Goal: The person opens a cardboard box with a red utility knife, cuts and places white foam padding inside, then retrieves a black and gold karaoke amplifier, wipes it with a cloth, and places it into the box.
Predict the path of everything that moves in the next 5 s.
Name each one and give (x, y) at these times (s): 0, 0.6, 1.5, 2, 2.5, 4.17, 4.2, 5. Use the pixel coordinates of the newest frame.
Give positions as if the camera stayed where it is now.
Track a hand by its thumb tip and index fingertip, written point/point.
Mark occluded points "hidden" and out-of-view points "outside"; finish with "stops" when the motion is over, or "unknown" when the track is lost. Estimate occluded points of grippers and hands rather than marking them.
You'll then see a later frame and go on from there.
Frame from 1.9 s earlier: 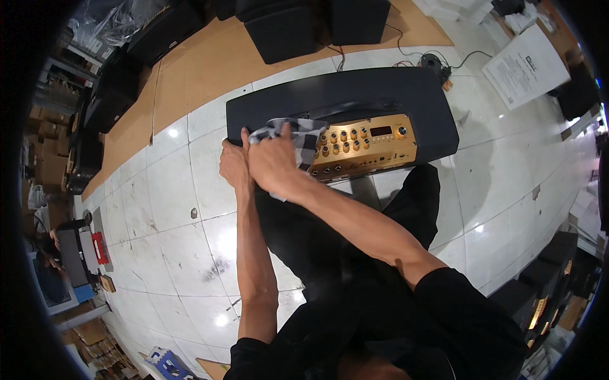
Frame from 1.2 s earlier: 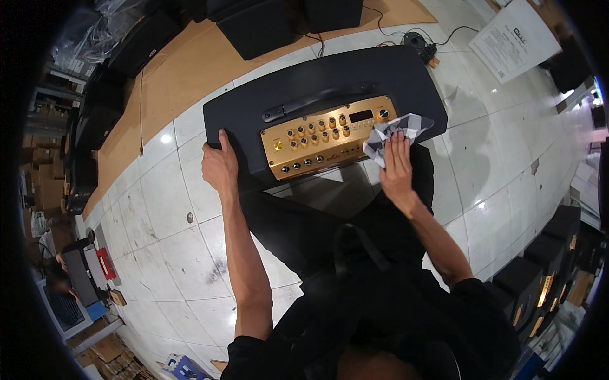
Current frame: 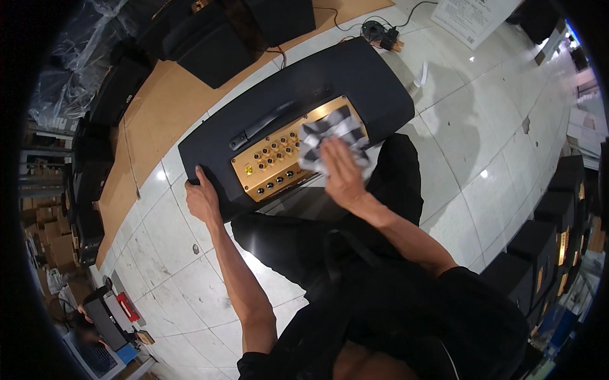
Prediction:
black and white checkered cloth: (333, 141) (421, 95) (341, 57) (297, 82) (288, 90) (232, 195) (232, 194) (232, 189)
left hand: (199, 166)/(189, 183) (201, 162)/(190, 178) (199, 171)/(190, 187) (199, 171)/(190, 187) (202, 169)/(197, 186) (244, 195)/(220, 188) (246, 192)/(220, 185) (244, 180)/(222, 167)
right hand: (332, 163)/(326, 148) (415, 67)/(419, 68) (332, 82)/(319, 69) (297, 104)/(284, 94) (285, 117)/(273, 109) (307, 166)/(292, 149) (328, 144)/(318, 127) (379, 82)/(383, 68)

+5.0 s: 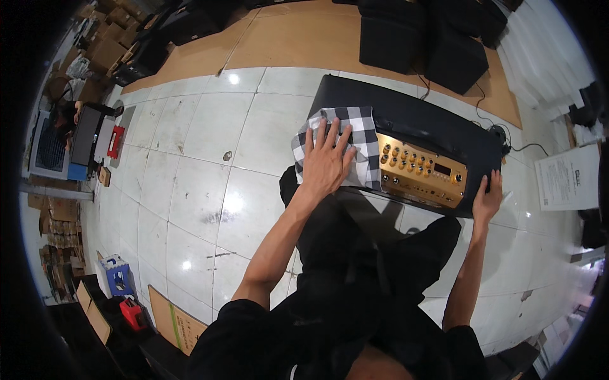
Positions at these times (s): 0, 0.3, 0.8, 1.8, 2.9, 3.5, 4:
black and white checkered cloth: (340, 146) (345, 93) (320, 158) (338, 161) (351, 185) (331, 174) (408, 193)
left hand: (355, 150)/(349, 124) (343, 84)/(328, 71) (303, 140)/(302, 135) (345, 175)/(347, 157) (354, 178)/(378, 195) (330, 174)/(354, 182) (411, 201)/(431, 202)

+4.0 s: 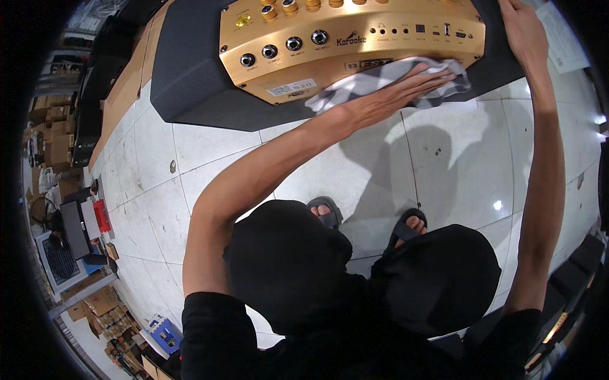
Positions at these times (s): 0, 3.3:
black and white checkered cloth: (395, 85) (174, 90)
left hand: (406, 96)/(438, 83) (158, 73)/(168, 60)
right hand: outside (517, 10)/outside

